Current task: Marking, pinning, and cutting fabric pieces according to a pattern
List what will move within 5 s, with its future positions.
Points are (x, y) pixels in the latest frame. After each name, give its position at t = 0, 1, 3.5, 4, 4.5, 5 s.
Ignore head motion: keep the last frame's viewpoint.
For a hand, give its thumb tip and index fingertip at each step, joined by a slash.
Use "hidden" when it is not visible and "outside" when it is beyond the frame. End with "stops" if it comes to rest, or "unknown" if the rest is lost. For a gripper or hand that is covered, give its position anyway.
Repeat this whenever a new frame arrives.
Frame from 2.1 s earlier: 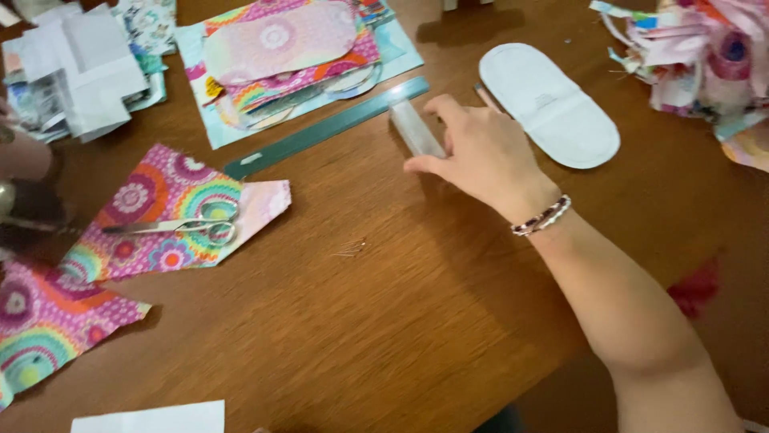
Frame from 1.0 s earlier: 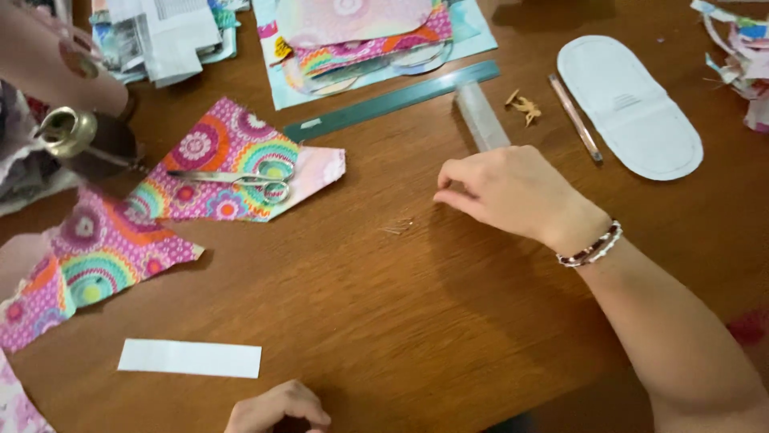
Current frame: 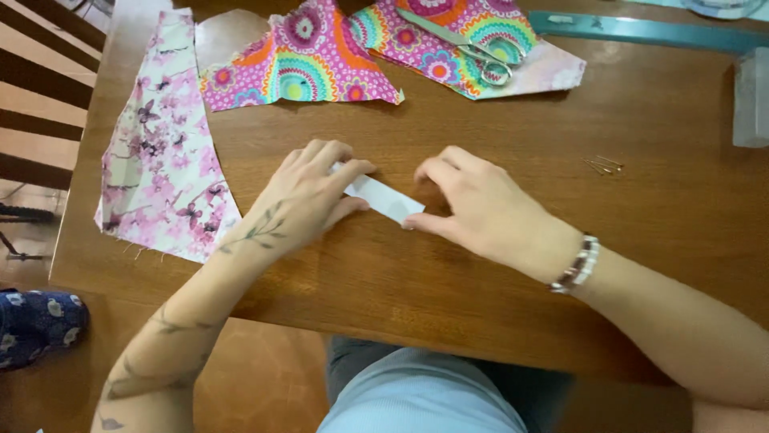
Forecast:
white paper pattern strip: (376, 195) (679, 95) (585, 108) (489, 279) (498, 262) (523, 260)
frayed mandala-print fabric scrap: (303, 67) (329, 20) (451, 249) stops
left hand: (368, 202)/(371, 167) (315, 46)/(304, 11) (461, 405)/(494, 414) (494, 352)/(474, 341) (477, 257)/(497, 245) (506, 297)/(537, 228)
right hand: (408, 226)/(417, 186) (691, 113)/(733, 79) (601, 126)/(604, 108) (493, 248)/(491, 253) (479, 299)/(506, 250) (506, 309)/(525, 240)

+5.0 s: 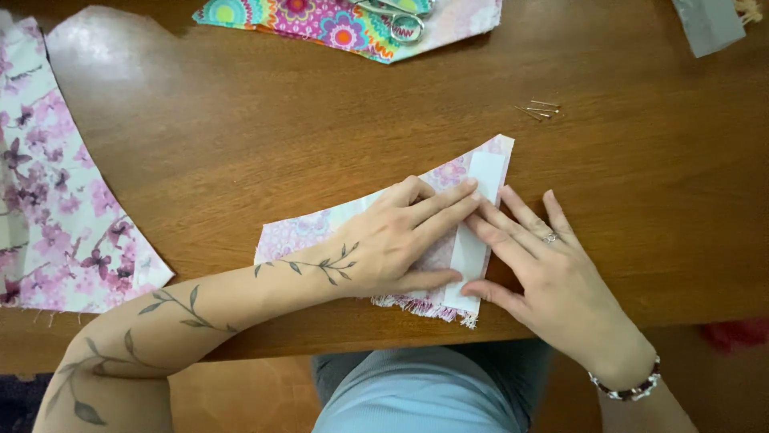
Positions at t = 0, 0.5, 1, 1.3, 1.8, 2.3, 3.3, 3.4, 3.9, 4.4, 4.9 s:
left hand: (461, 280)/(478, 198) (467, 278)/(475, 190) (467, 275)/(474, 186) (465, 275)/(474, 187) (465, 276)/(472, 186) (435, 332)/(428, 289) (479, 255)/(503, 200) (478, 257)/(504, 196) (476, 262)/(497, 189) (477, 275)/(498, 190) (478, 279)/(497, 185)
right hand: (464, 291)/(469, 214) (472, 282)/(478, 208) (466, 273)/(479, 191) (467, 271)/(481, 191) (463, 277)/(481, 191) (470, 270)/(482, 196) (495, 283)/(500, 250) (492, 286)/(496, 255) (494, 274)/(495, 253) (469, 280)/(480, 262) (471, 280)/(480, 261)

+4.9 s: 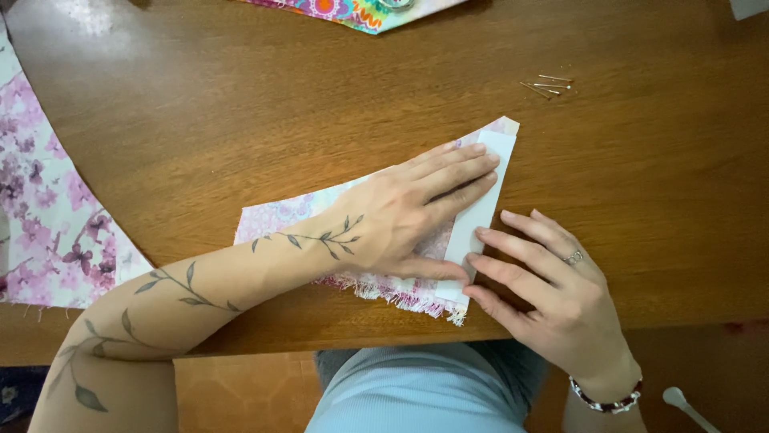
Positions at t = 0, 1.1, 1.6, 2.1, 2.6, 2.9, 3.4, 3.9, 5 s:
left hand: (471, 282)/(495, 177) (471, 288)/(493, 176) (464, 301)/(497, 174) stops
right hand: (464, 282)/(474, 262) (475, 277)/(474, 262) (475, 279)/(475, 264) (484, 272)/(483, 258) (522, 157)/(504, 116) (486, 143)/(480, 116) (504, 124)/(508, 118) (470, 272)/(493, 203) (572, 213)/(579, 171)

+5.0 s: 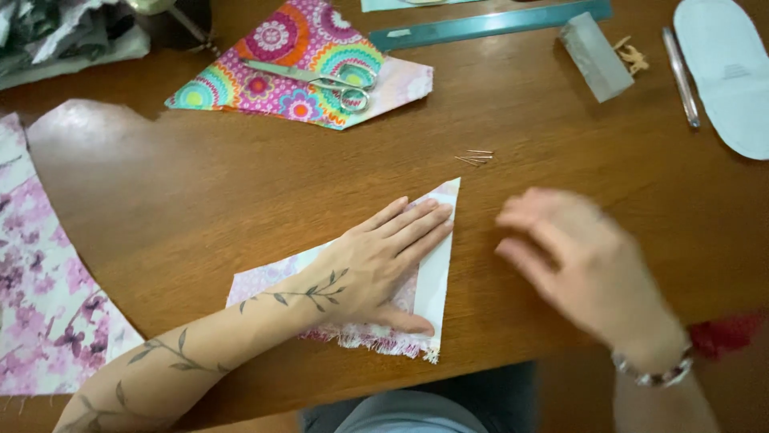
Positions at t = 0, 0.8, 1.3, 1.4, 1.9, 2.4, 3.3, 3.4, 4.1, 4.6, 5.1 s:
orange ballpoint pen: (681, 78) (681, 78) (636, 115) (627, 122) (587, 154) (508, 181) (516, 185) (512, 186) (529, 189) (540, 215) (494, 222)
right hand: (505, 250)/(503, 217) (373, 96)/(367, 90) unknown

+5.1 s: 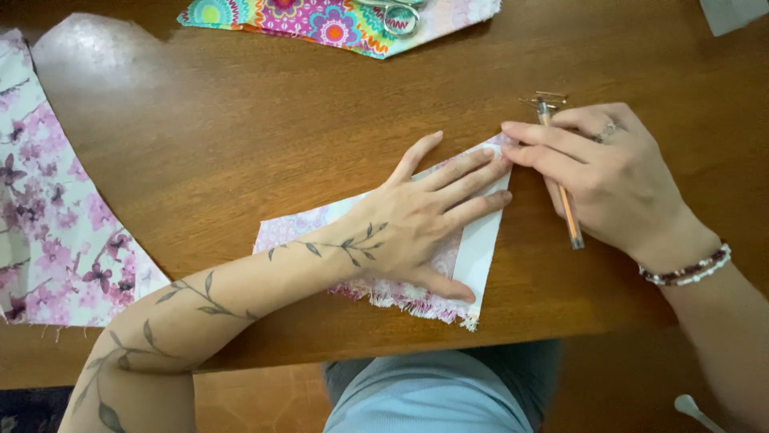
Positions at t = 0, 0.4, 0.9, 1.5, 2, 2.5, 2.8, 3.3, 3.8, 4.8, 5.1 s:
white paper pattern strip: (483, 229) (483, 235) (495, 252) (471, 274) stops
frayed mandala-print fabric scrap: (404, 235) (403, 234) (433, 186) (462, 186) (463, 180) (464, 166) stops
orange ballpoint pen: (561, 178) (566, 189) (610, 276) (599, 339) (613, 318) (450, 205) (441, 233) (440, 237) (441, 237) (454, 212) (459, 221)
left hand: (477, 304)/(506, 192) (472, 313)/(509, 204) (467, 287)/(443, 281) (461, 363)/(459, 286) (489, 380)/(444, 278) (429, 316)/(438, 278) (429, 312)/(432, 278) (427, 311)/(433, 280) (427, 311)/(436, 278) stops
right hand: (534, 148)/(506, 146) (530, 157)/(510, 152) (590, 231)/(572, 230) (571, 309)/(556, 306) (558, 301)/(554, 253) (412, 236)/(410, 236) (401, 254)/(398, 251) (400, 259)/(395, 253) (401, 257)/(398, 253) (407, 231)/(408, 227) (410, 234)/(411, 227)

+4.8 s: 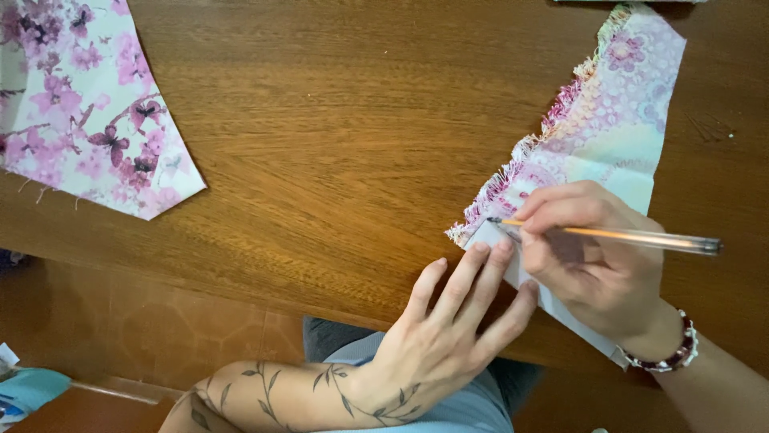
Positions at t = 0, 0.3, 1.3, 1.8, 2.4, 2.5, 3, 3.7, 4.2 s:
orange ballpoint pen: (604, 233) (610, 247) (590, 270) (611, 278) (637, 298) (637, 300) (665, 322) (719, 362) (675, 401)
left hand: (503, 321)/(530, 284) (503, 322)/(531, 287) (507, 322)/(534, 289) (509, 320)/(542, 287) (514, 319)/(549, 292) (516, 320)/(555, 298) (519, 326)/(574, 306) (521, 326)/(579, 309) (529, 325)/(578, 313)
right hand: (525, 231)/(530, 228) (530, 237)/(534, 229) (528, 265)/(520, 252) (545, 270)/(540, 263) (574, 284)/(569, 284) (572, 287)/(568, 283) (597, 299)/(599, 305) (640, 324)/(635, 328) (614, 371)/(648, 370)

